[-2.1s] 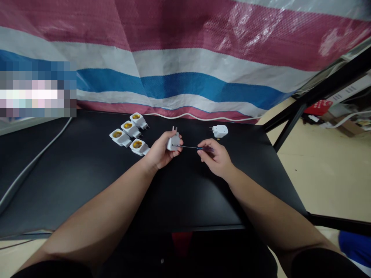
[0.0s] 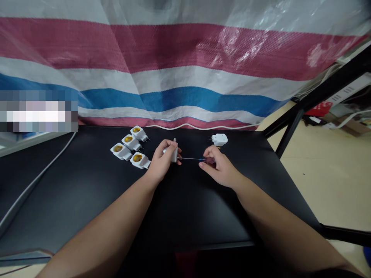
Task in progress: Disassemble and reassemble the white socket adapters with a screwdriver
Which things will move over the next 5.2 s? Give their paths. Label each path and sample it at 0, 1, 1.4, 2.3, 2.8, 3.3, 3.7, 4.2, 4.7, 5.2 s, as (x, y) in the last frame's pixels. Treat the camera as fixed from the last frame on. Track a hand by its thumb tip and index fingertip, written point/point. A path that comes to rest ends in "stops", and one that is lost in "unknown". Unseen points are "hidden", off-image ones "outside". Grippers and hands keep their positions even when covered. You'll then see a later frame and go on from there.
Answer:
white socket adapter: (172, 153) (173, 153) (173, 153) (177, 152) (190, 160) (197, 165) (200, 162) (202, 160) (218, 152) (230, 151)
small purple-handled screwdriver: (199, 159) (200, 160) (199, 159) (187, 170) (184, 180) stops
left hand: (178, 143)/(176, 147) (178, 143)/(174, 147) (178, 143)/(174, 147) (184, 151)/(175, 144) (194, 165)/(185, 153) (195, 169)/(195, 157) (197, 172)/(194, 157) (196, 169)/(194, 161) (194, 159)/(191, 155) (193, 161)/(190, 160)
right hand: (199, 162)/(203, 159) (201, 157)/(204, 166) (201, 158)/(204, 163) (195, 173)/(196, 169) (198, 168)/(196, 153) (196, 173)/(196, 159) (197, 169)/(197, 157) (203, 157)/(202, 150) (219, 159)/(214, 147) (227, 156)/(228, 146)

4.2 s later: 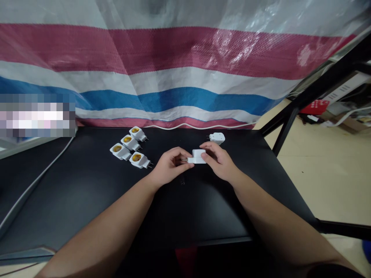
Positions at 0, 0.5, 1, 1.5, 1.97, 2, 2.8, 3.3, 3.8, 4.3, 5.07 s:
white socket adapter: (198, 157) (213, 150) (225, 148) stops
small purple-handled screwdriver: (182, 178) (182, 178) (182, 178) (182, 178) (182, 178) (182, 178) (185, 170) (184, 171) (190, 171) (202, 156) (208, 156)
white socket adapter: (139, 160) (139, 160) (139, 160) (139, 160) (139, 160) (139, 160) (139, 160) (161, 164) (173, 157) (173, 156) (191, 170)
left hand: (194, 167)/(192, 159) (191, 157)/(189, 154) (191, 159)/(188, 159) (191, 161)/(189, 161) (188, 163)/(191, 164) (188, 164)/(191, 164) (135, 159)/(147, 147) (151, 163)/(151, 161) (169, 163)/(170, 156) (178, 163)/(176, 148) (189, 176)/(198, 164)
right hand: (201, 155)/(200, 149) (216, 157)/(211, 145) (224, 154)/(225, 145) (223, 155)/(219, 144) (207, 160)/(205, 157) (202, 165)/(199, 161) (187, 181)/(182, 175) (189, 176)/(184, 173) (194, 173)/(189, 172) (203, 157)/(206, 151) (208, 157)/(213, 142)

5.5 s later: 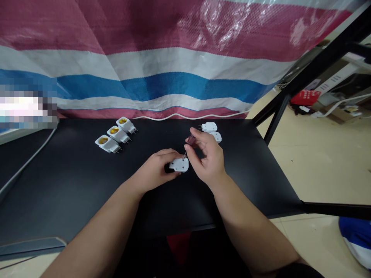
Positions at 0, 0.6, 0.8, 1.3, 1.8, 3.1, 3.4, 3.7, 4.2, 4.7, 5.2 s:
small purple-handled screwdriver: (188, 146) (185, 148) (187, 145) (186, 150) (187, 152) (186, 154) (182, 153) (183, 159) (181, 166) (180, 166) (178, 168)
white socket adapter: (180, 164) (179, 168) (178, 167) (179, 168) (179, 169) (182, 173) (182, 172) (180, 173) (180, 178) (187, 180) (183, 179)
left hand: (179, 172)/(186, 161) (179, 176)/(185, 163) (180, 177)/(185, 164) (183, 178)/(187, 164) (182, 179)/(187, 165) (185, 180)/(191, 170) (185, 181)/(190, 168) (183, 182)/(187, 172) (180, 185)/(187, 172) (189, 186)/(192, 172) (185, 186)/(189, 173)
right hand: (188, 147)/(189, 129) (188, 148)/(189, 131) (190, 146)/(193, 129) (185, 151)/(189, 136) (189, 150)/(195, 142) (191, 154)/(193, 147) (192, 152)/(186, 143) (196, 150)/(186, 151) (185, 149)/(178, 143) (186, 150)/(183, 159) (179, 158)/(184, 159)

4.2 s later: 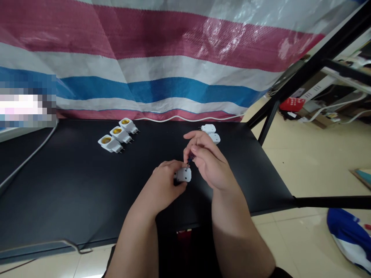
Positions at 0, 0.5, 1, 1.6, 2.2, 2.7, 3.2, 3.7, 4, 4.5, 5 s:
small purple-handled screwdriver: (191, 158) (191, 158) (191, 160) (191, 163) (198, 156) (197, 154) (197, 156) (197, 158) (198, 155) (197, 156) (196, 158)
white socket adapter: (184, 175) (190, 177) (186, 176) (188, 178) (189, 179) (188, 180) (188, 180) (188, 179) (186, 178) stops
left hand: (183, 183)/(189, 170) (191, 184)/(194, 169) (188, 183)/(191, 171) (187, 186)/(193, 177) (188, 187)/(196, 175) (189, 188)/(195, 176) (189, 187)/(195, 176) (188, 186)/(194, 175) (187, 185)/(194, 174) stops
right hand: (191, 146)/(184, 140) (192, 146)/(189, 154) (187, 153)/(190, 155) (194, 153)/(179, 162) (204, 143)/(195, 150) (199, 150)/(195, 152) (197, 152)/(197, 155) (198, 149)/(195, 155) (202, 147)/(198, 151) (197, 151)/(198, 152) (198, 148)/(197, 152)

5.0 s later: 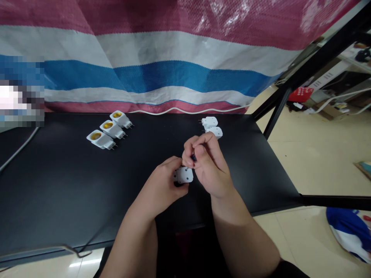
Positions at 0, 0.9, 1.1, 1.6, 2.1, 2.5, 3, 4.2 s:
small purple-handled screwdriver: (194, 158) (204, 152) (202, 152) (194, 158) (194, 155) (195, 158) hidden (191, 156)
left hand: (185, 183)/(191, 170) (181, 178)/(189, 166) (181, 176)/(189, 166) (182, 176)/(187, 166) (184, 175)/(189, 168) stops
right hand: (197, 146)/(195, 150) (224, 131)/(204, 151) (219, 132)/(203, 152) (178, 163)/(186, 160) (195, 153)/(189, 148) (201, 147)/(187, 149) (196, 151)/(196, 150) (189, 161)/(189, 155)

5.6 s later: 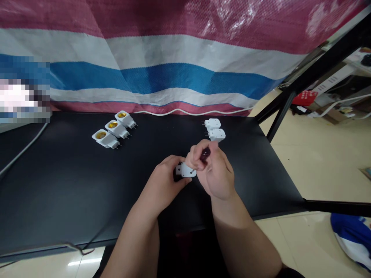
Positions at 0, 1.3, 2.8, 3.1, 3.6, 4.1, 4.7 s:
small purple-handled screwdriver: (202, 158) (194, 162) (192, 166) (194, 166) (191, 168) (190, 173) (188, 167)
white socket adapter: (186, 170) (185, 173) (188, 176) stops
left hand: (188, 178)/(190, 166) (187, 177)/(190, 167) (192, 181)/(190, 175) (191, 180)/(192, 172) (194, 182)/(199, 172) (196, 181)/(201, 170) (194, 181)/(198, 172)
right hand: (214, 139)/(195, 159) (178, 159)/(186, 159) (202, 154)/(193, 168) (198, 167)/(197, 162) (188, 173)/(193, 166) (185, 181)/(187, 176) (189, 164)/(180, 171)

